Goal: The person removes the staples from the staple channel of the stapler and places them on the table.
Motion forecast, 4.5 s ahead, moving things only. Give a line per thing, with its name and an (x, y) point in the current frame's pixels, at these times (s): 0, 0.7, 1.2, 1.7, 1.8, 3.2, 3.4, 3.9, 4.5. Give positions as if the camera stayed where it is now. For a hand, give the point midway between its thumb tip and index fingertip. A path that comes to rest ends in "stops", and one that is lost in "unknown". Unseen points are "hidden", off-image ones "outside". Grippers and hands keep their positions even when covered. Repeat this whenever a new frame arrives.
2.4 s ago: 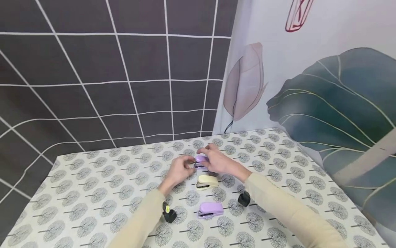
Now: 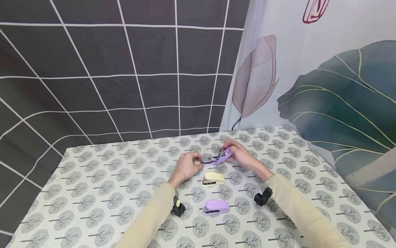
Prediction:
purple mini stapler: (218, 160) (219, 160) (208, 163) (213, 162) (213, 162) (219, 159) (219, 160) (218, 160) (215, 161)
right hand: (229, 151) (235, 146) (214, 159) (211, 162) (211, 162) (210, 162) (209, 161) (210, 160) (217, 153)

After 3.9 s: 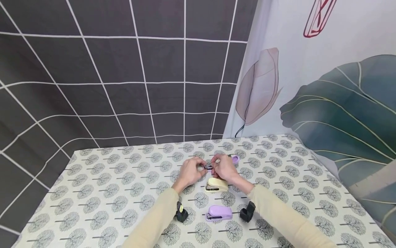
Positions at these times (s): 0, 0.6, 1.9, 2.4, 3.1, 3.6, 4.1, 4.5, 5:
silver strip of staples: (211, 163) (217, 159) (243, 152) (246, 157) (243, 164) (241, 166) (241, 167) hidden hidden
right hand: (214, 165) (221, 159) (249, 151) (251, 158) (247, 165) (246, 167) (246, 168) (251, 167) (244, 173)

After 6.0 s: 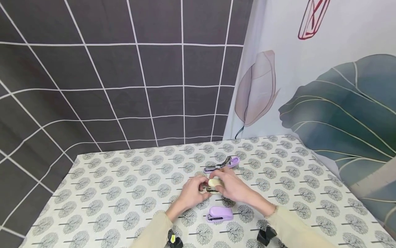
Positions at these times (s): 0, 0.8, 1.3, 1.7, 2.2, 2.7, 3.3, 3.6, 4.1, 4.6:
pale yellow mini stapler: (213, 185) (213, 185) (214, 185) (213, 185) (214, 185) (216, 185) (219, 186) (220, 186) (221, 186) (223, 187)
right hand: (216, 186) (214, 186) (215, 187) (216, 186) (216, 186) (220, 183) (228, 182) (230, 182) (232, 182) (236, 182)

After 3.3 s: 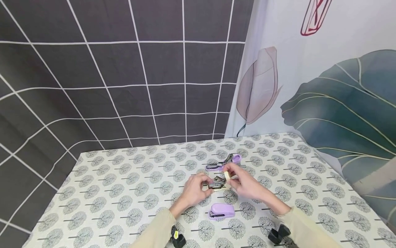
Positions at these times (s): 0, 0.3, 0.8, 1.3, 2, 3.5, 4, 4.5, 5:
pale yellow mini stapler: (220, 183) (221, 184) (223, 184) (225, 185) (227, 184) stops
right hand: (230, 180) (232, 179) (234, 180) (238, 180) (246, 175) (217, 190) (214, 190) (217, 190) (218, 189)

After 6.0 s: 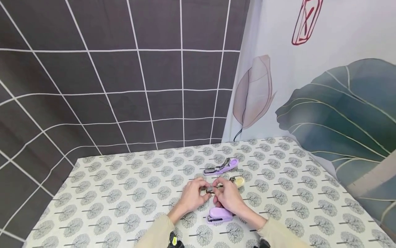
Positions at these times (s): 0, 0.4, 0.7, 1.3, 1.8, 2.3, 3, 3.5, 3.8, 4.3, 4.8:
silver strip of staples: (212, 187) (214, 185) (216, 183) (222, 178) (231, 175) (242, 173) (251, 176) (249, 181) (248, 185) (246, 187) (246, 188)
right hand: (215, 190) (217, 188) (219, 186) (225, 181) (236, 177) (246, 175) (256, 177) (255, 183) (254, 186) (251, 189) (251, 190)

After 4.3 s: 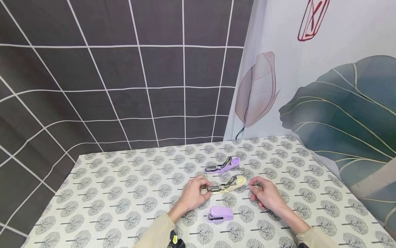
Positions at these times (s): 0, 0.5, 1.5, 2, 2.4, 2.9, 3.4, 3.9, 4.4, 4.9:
left hand: (215, 192) (215, 192) (214, 191) (209, 213) (216, 220) stops
right hand: (253, 188) (252, 189) (260, 191) (231, 207) (215, 215) (216, 215) (220, 212) (227, 211) (232, 210) (235, 209)

